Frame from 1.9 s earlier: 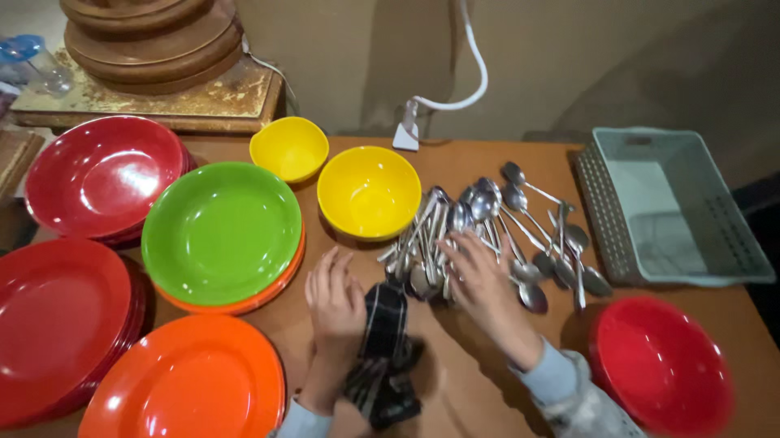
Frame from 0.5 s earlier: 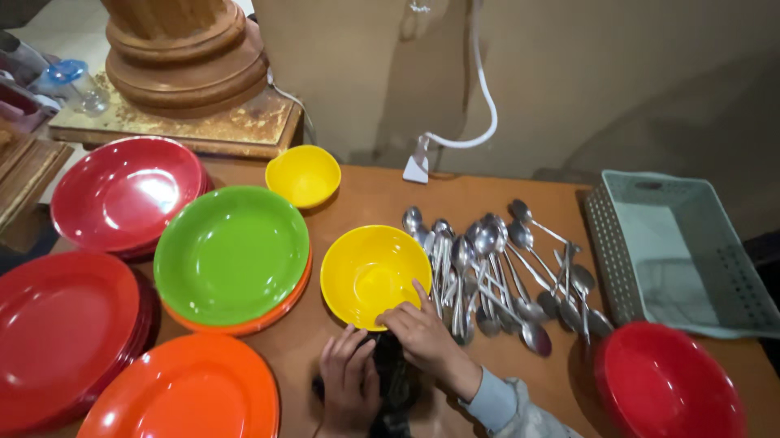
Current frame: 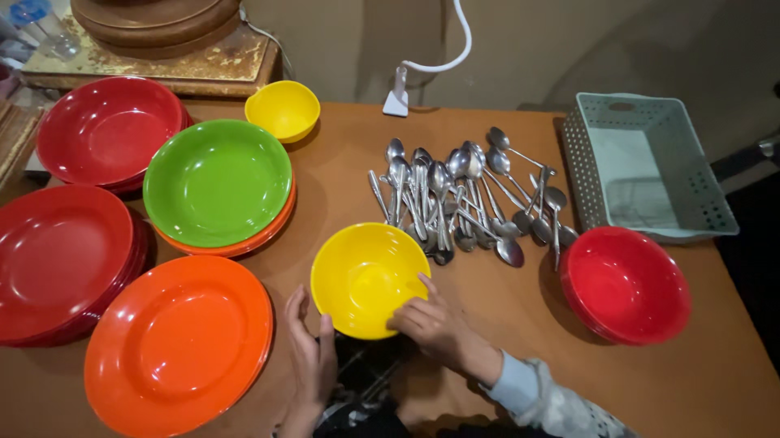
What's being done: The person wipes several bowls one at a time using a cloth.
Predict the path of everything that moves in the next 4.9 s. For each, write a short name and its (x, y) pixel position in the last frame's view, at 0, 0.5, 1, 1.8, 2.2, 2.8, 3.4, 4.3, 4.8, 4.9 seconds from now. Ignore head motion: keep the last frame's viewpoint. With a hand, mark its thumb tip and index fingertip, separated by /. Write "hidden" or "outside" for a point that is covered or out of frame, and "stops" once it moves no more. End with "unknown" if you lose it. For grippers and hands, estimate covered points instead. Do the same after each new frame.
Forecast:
black checked cloth: (363, 383) (372, 355) (368, 279) (358, 277) (323, 251) (398, 293) (390, 338) (379, 345) (380, 314) (383, 336)
yellow bowl: (370, 280) (473, 270) (471, 241) (457, 263) (407, 345) (405, 337) (381, 326) (370, 321) stops
stack of yellow bowls: (370, 283) (473, 274) (470, 245) hidden hidden hidden hidden hidden hidden hidden
left hand: (326, 316)/(301, 292) (376, 389)/(387, 327) (380, 291)/(372, 249) (371, 314)/(376, 268) (325, 273)/(312, 241) (398, 338)/(412, 296) (398, 377)/(416, 340) (371, 414)/(410, 350) (401, 353)/(397, 300) (400, 371)/(413, 322)
right hand: (410, 325)/(394, 324) (503, 327)/(482, 316) (478, 308)/(474, 285) (490, 319)/(482, 315) (449, 391)/(447, 382) (432, 381)/(432, 302) (411, 378)/(414, 291) (390, 362)/(403, 291) (402, 357)/(415, 291) (400, 352)/(412, 289)

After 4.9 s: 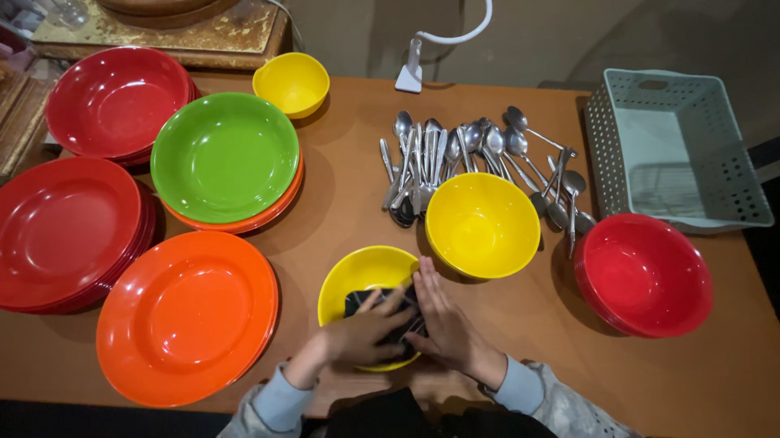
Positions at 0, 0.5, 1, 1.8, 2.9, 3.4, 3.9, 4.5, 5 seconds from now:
black checked cloth: (386, 319) (364, 280) (379, 336) (357, 315) (407, 246) (425, 295) (450, 294) (355, 298) (331, 285)
yellow bowl: (374, 307) (377, 314) (375, 308) (402, 356) (474, 319) (472, 278) (446, 355) (449, 315) (462, 289)
left hand: (403, 354)/(418, 306) (374, 299)/(380, 260) (386, 377)/(406, 337) (330, 342)/(368, 315) (405, 224)/(436, 227) (456, 347)/(457, 314) (466, 288)/(479, 280) (372, 328)/(358, 302) (421, 309)/(407, 263)
right hand: (404, 336)/(417, 272) (400, 346)/(412, 280) (397, 343)/(400, 278) (461, 373)/(460, 360) (499, 343)/(493, 339) (494, 263)/(519, 230) (463, 386)/(460, 348) (462, 330)/(445, 327) (533, 274)/(539, 242)

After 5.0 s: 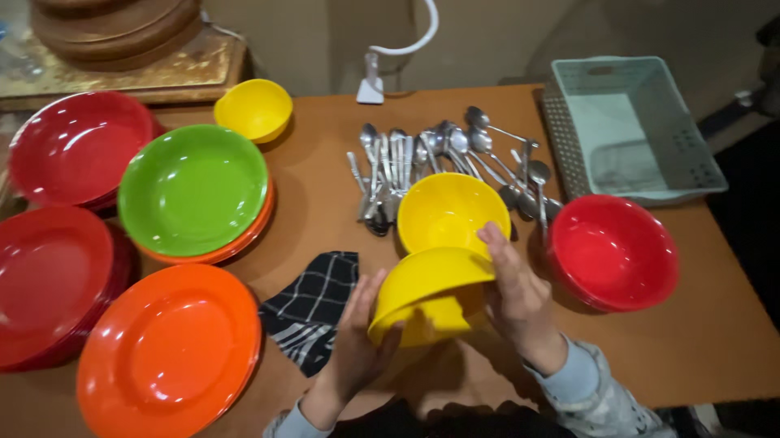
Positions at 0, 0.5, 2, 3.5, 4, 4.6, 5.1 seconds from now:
black checked cloth: (312, 310) (312, 310) (312, 310) (363, 322) (376, 345) (342, 318) (342, 363)
yellow bowl: (433, 296) (520, 339) (538, 326) stops
yellow bowl: (453, 214) (453, 214) (439, 247) (374, 336) (365, 340) stops
left hand: (401, 321)/(381, 277) (459, 323)/(472, 277) (427, 302)/(428, 304) (384, 345)/(402, 310) (385, 384)/(418, 343) (359, 345)/(361, 306) (359, 405)/(361, 376)
right hand: (501, 272)/(498, 241) (565, 332)/(576, 282) (449, 310)/(447, 275) (410, 395)/(412, 310) (399, 401)/(407, 302) (389, 400)/(400, 307) (388, 401)/(399, 304)

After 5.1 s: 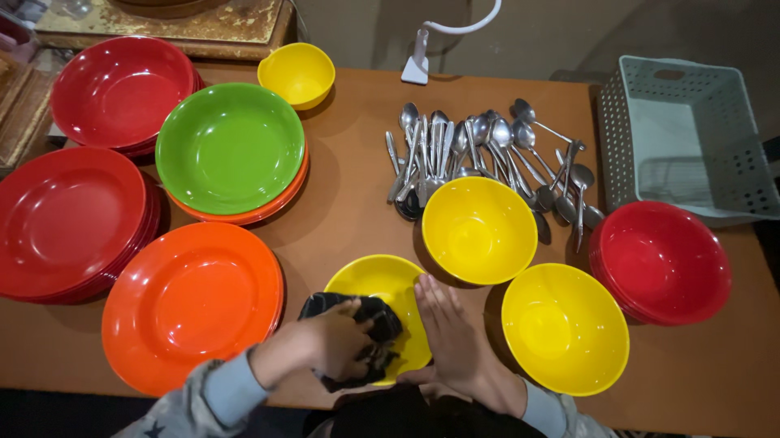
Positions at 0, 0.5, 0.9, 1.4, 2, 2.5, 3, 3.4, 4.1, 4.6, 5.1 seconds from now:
black checked cloth: (356, 335) (381, 358) (390, 342) (390, 324) (382, 335) (371, 254) (376, 292) (381, 322) (380, 296) (376, 345) (407, 316)
yellow bowl: (380, 316) (372, 315) (375, 315) (373, 312) (367, 296) (374, 295) (372, 295) (371, 288) (432, 265) (421, 318) (440, 320)
left hand: (369, 378)/(373, 350) (393, 400)/(423, 356) (405, 388)/(428, 335) (420, 359)/(420, 300) (362, 334)/(412, 314) (395, 316)/(400, 263) (404, 337)/(396, 279) (356, 350)/(375, 329) (383, 337)/(384, 288) (387, 347)/(395, 329) (418, 329)/(440, 305)
right hand: (398, 379)/(422, 285) (408, 374)/(427, 283) (409, 368)/(427, 280) (422, 353)/(420, 276) (435, 305)/(423, 267) (411, 346)/(414, 270) (421, 315)/(415, 268) (432, 302)/(414, 267) (456, 330)/(454, 322) (466, 414)/(443, 387) (448, 380)/(423, 366)

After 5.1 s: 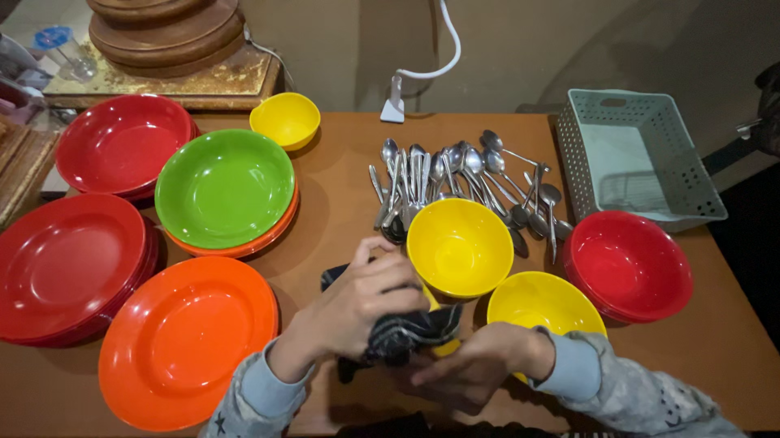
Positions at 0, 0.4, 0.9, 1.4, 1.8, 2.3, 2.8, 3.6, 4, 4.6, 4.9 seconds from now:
black checked cloth: (396, 326) (376, 287) (458, 337) (427, 302) (333, 295) (336, 294) (336, 294) (336, 294) (336, 294) (337, 277) (318, 262)
yellow bowl: (427, 326) (454, 322) (463, 281) (489, 312) (459, 298) (562, 305) (550, 326) stops
yellow bowl: (459, 247) (459, 247) (459, 247) (459, 247) (459, 247) (459, 247) (459, 247) (474, 224) (451, 257) (398, 315) (380, 323)
left hand: (406, 334)/(424, 308) (382, 317)/(409, 287) (494, 371)/(477, 313) (438, 350)/(441, 285) (391, 323)/(380, 264) (500, 304)/(512, 251) (491, 320)/(508, 278) (440, 306)/(442, 296) (409, 340)/(417, 339) (347, 316)/(364, 284) (318, 297)/(290, 244)
right hand: (440, 386)/(415, 376) (483, 339)/(466, 336) (501, 290)/(507, 262) (502, 332)/(485, 316) (515, 297)/(507, 273) (612, 329)/(623, 264) (590, 354)/(587, 289) (549, 313)/(573, 270) (498, 354)/(457, 326) (444, 403)/(427, 387) (432, 397)/(410, 386)

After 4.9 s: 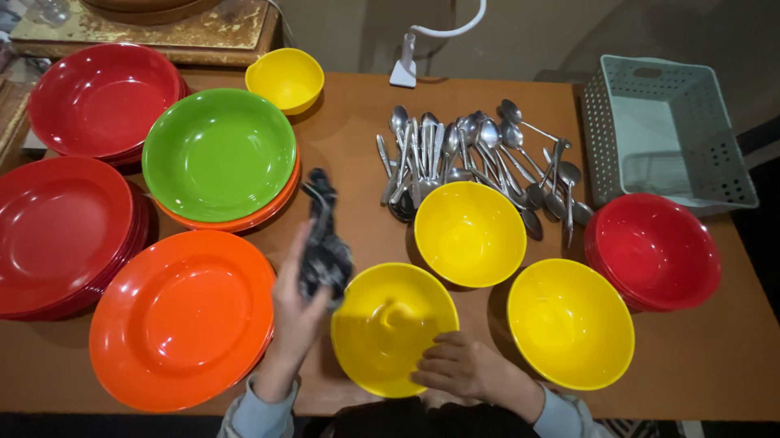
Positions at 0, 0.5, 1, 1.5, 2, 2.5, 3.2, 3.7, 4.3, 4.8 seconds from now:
black checked cloth: (323, 243) (382, 277) (378, 284) (386, 339) (378, 286) (349, 297) (387, 340) (377, 312) (333, 326) (346, 352)
yellow bowl: (395, 328) (387, 306) (378, 295) (370, 302) (377, 309) (380, 309) (369, 314) (371, 309) (380, 306) (378, 335)
left hand: (322, 280)/(292, 223) (386, 316)/(402, 287) (383, 306)/(404, 272) (382, 383)/(426, 348) (390, 323)/(407, 287) (370, 312)/(364, 271) (398, 376)/(421, 327) (396, 346)/(404, 304) (333, 357)/(350, 339) (354, 360)/(351, 327)
right hand: (436, 385)/(415, 373) (417, 377)/(401, 312) (400, 361)/(413, 277) (413, 379)/(423, 268) (419, 331)/(399, 284) (419, 343)/(392, 303) (405, 358)/(417, 296) (424, 336)/(403, 295) (426, 336)/(416, 342) (449, 403)/(423, 357)

